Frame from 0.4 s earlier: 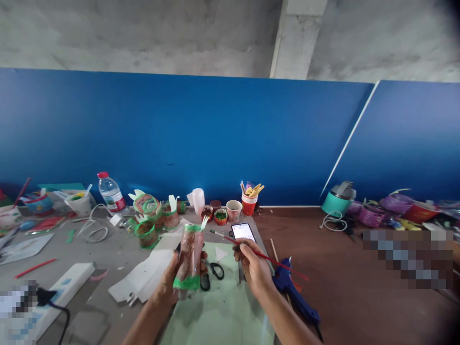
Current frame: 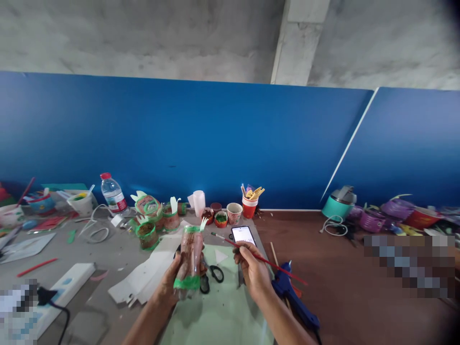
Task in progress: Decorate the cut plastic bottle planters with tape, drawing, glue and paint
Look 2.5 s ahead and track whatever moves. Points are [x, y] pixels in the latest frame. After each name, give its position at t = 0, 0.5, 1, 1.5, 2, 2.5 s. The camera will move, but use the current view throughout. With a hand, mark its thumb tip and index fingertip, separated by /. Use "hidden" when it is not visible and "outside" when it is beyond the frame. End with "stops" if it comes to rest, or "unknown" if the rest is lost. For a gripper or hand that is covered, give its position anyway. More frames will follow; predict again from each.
left hand: [182, 253]/[196, 254] [181, 253]/[196, 250] [179, 250]/[195, 244] [182, 250]/[195, 247] [186, 248]/[200, 248] [185, 247]/[200, 246]

